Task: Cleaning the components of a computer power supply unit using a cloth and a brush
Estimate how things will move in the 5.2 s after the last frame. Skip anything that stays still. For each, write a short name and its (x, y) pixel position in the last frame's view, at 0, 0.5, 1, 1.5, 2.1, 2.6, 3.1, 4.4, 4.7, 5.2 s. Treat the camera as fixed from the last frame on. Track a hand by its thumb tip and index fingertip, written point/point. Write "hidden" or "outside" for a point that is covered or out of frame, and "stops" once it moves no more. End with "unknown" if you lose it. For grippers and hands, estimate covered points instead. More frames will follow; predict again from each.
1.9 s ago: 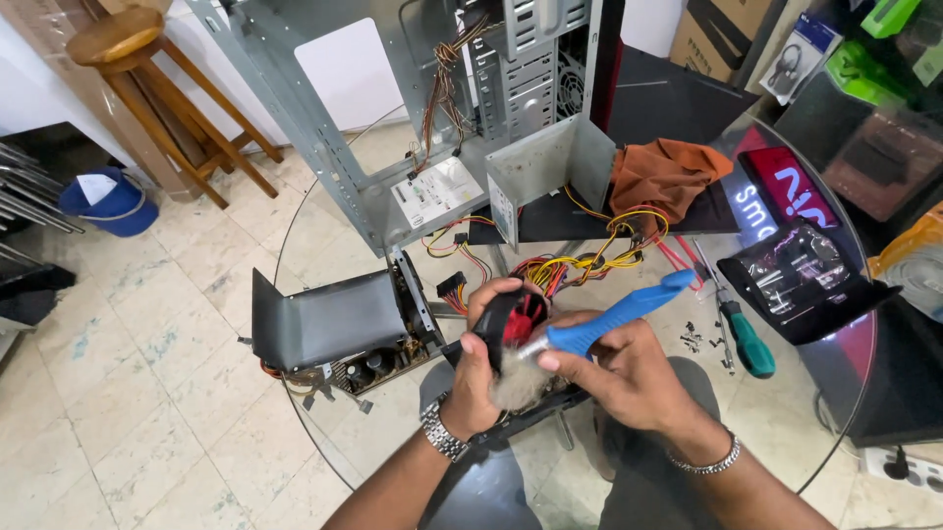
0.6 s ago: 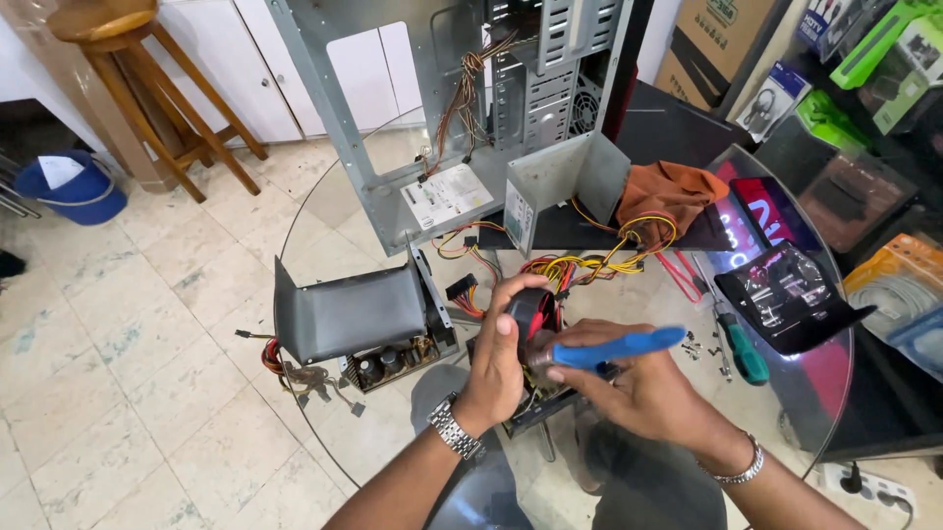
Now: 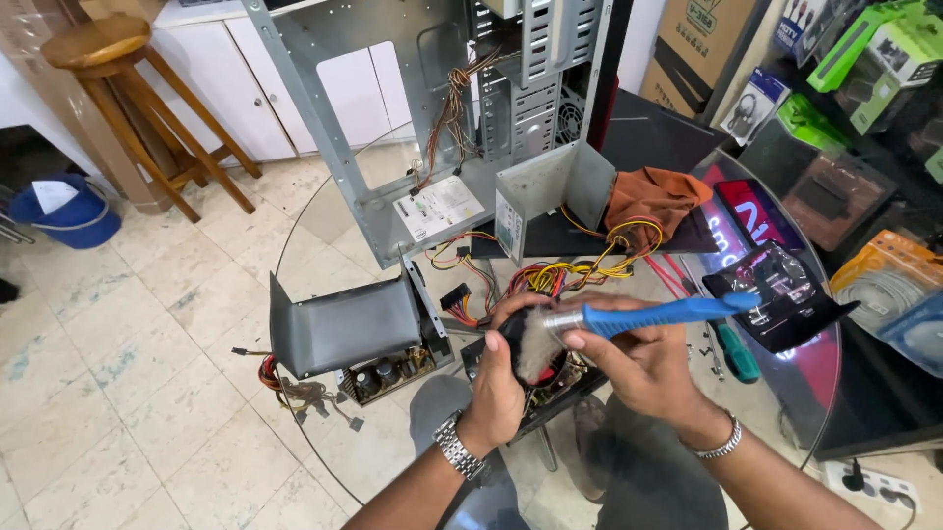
blue-handled paintbrush: (607, 319) (597, 386) (611, 317) (591, 381) (641, 345) (626, 388) (714, 412) (650, 429) stops
black cooling fan with red blades: (533, 347) (535, 331) (531, 335) (524, 323) (531, 324) (543, 342) (530, 335) (534, 333) (530, 332) (533, 326)
left hand: (488, 336)/(542, 305) (490, 324)/(543, 295) (486, 320)/(530, 291) (493, 317)/(531, 274) (492, 323)/(536, 281) (502, 322)/(549, 290) (479, 303)/(544, 286) (489, 302)/(550, 288) stops
right hand: (566, 339)/(558, 316) (562, 392)/(548, 367) (563, 330)/(562, 309) (570, 360)/(566, 343) (605, 356)/(598, 332) (597, 397)/(579, 371) (691, 430)/(677, 387) (622, 395)/(642, 416) (635, 379)/(671, 414) (634, 370)/(634, 371)

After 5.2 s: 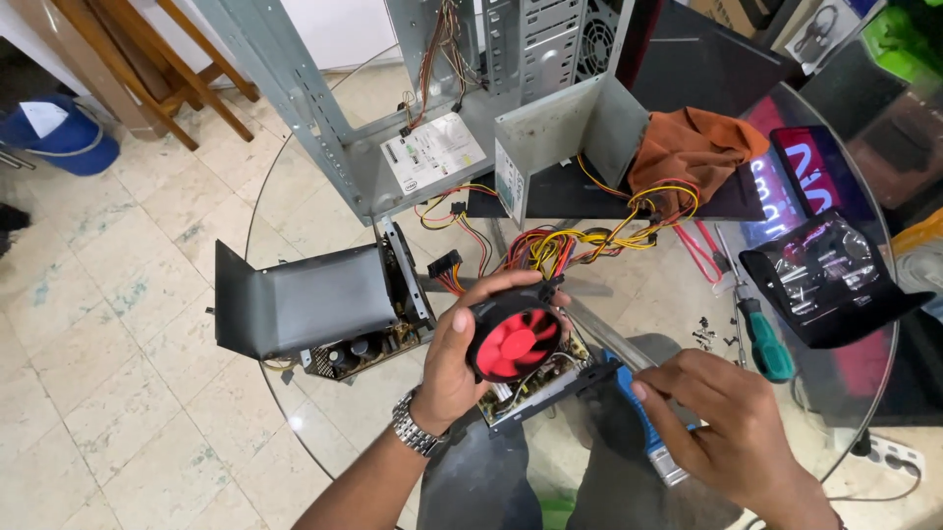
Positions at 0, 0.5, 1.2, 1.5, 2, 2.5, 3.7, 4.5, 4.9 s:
black cooling fan with red blades: (517, 340) (529, 346) (556, 397) (540, 389) (528, 392) (523, 351) (536, 360) (540, 397) (551, 398)
open power supply unit with circuit board and colored cables: (530, 381) (530, 381) (530, 381) (545, 391) (550, 394) (541, 404) (511, 405) stops
left hand: (466, 316)/(537, 282) (482, 320)/(553, 289) (557, 483)/(595, 356) (528, 442)/(560, 338) (503, 417)/(544, 333) (538, 372)/(529, 306) (504, 382)/(495, 350) (524, 419)/(510, 392) (500, 432)/(508, 401)
right hand: (641, 387)/(640, 387) (548, 426)/(569, 380) (640, 391)/(636, 378) (624, 406)/(615, 375) (620, 427)/(607, 394) (597, 441)/(599, 391) (577, 367)/(563, 335) (565, 407)/(541, 373) (596, 384)/(568, 358)

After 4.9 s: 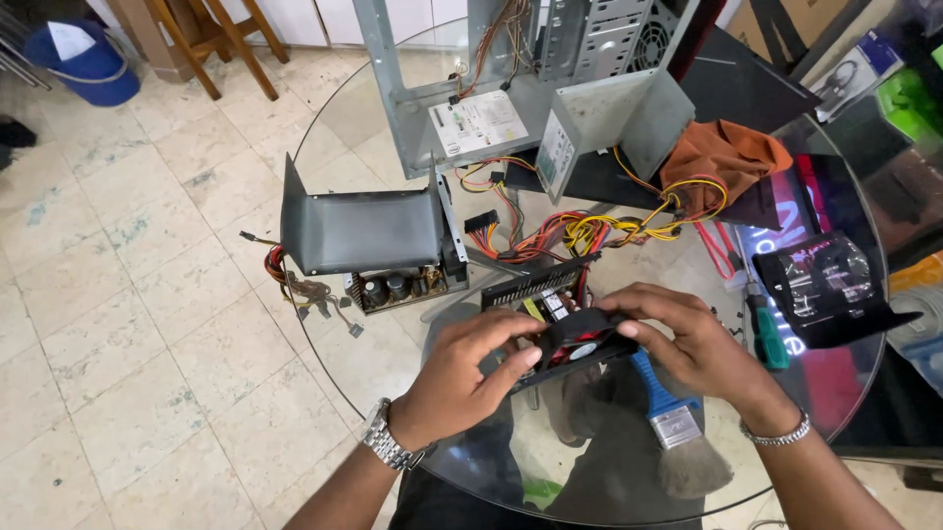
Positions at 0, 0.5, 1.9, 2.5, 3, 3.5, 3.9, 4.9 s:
black cooling fan with red blades: (579, 336) (594, 328) (598, 336) (612, 420) (581, 450) (593, 382) stops
open power supply unit with circuit board and colored cables: (548, 317) (538, 309) (528, 309) (533, 293) (555, 300) (557, 322) (559, 315) (567, 318)
left hand: (538, 350)/(545, 328) (529, 367)/(516, 318) (502, 344)/(489, 296) (516, 363)/(511, 294) (509, 346)/(499, 306) (510, 359)/(496, 305) (503, 367)/(498, 320) (501, 345)/(500, 330)
right hand: (624, 325)/(599, 303) (646, 319)/(634, 297) (647, 338)/(645, 313) (670, 451)/(654, 408) (605, 482)/(596, 460) (647, 304)/(638, 284) (608, 281)/(604, 274) (614, 273)/(611, 280)

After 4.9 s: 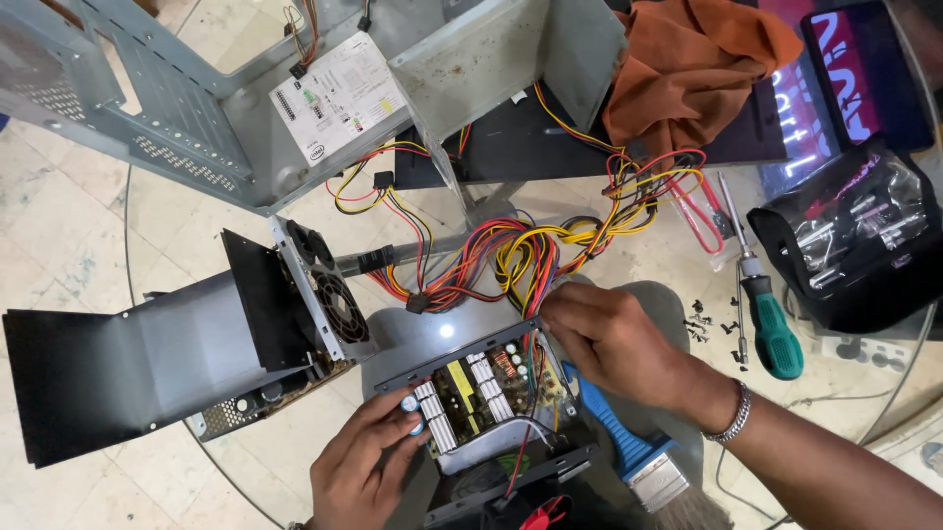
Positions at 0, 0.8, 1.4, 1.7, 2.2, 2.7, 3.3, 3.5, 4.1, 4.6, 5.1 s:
left hand: (421, 438)/(414, 423) (420, 435)/(414, 418) (424, 435)/(414, 417) (419, 434)/(413, 414) (414, 427)/(406, 410) (416, 451)/(387, 389) (405, 450)/(372, 389) (406, 449)/(374, 388) (395, 480)/(362, 392) (384, 451)/(358, 415) (392, 435)/(365, 404)
right hand: (545, 318)/(545, 323) (547, 321)/(546, 329) (545, 321)/(546, 329) (547, 321)/(550, 332) (545, 322)/(546, 331) (553, 392)/(531, 333) (567, 410)/(561, 347) (562, 410)/(538, 334) (568, 409)/(544, 341) (574, 413)/(536, 328) (568, 413)/(527, 327)

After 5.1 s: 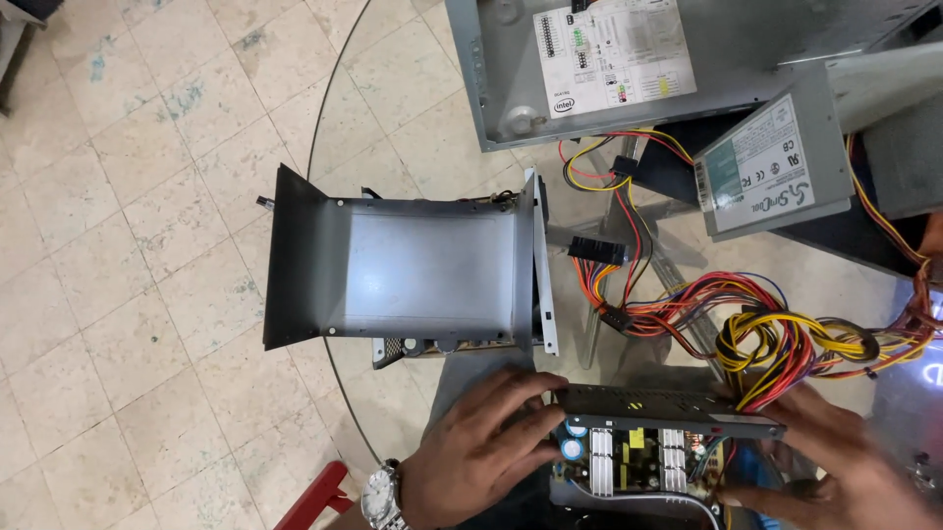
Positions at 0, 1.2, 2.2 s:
open power supply unit with circuit board and colored cables: (645, 465) (662, 500) (669, 506)
left hand: (568, 452)/(558, 411) (584, 479)/(607, 433) (598, 499)/(608, 439)
right hand: (722, 497)/(722, 394) (767, 461)/(747, 437) (773, 461)/(749, 438)

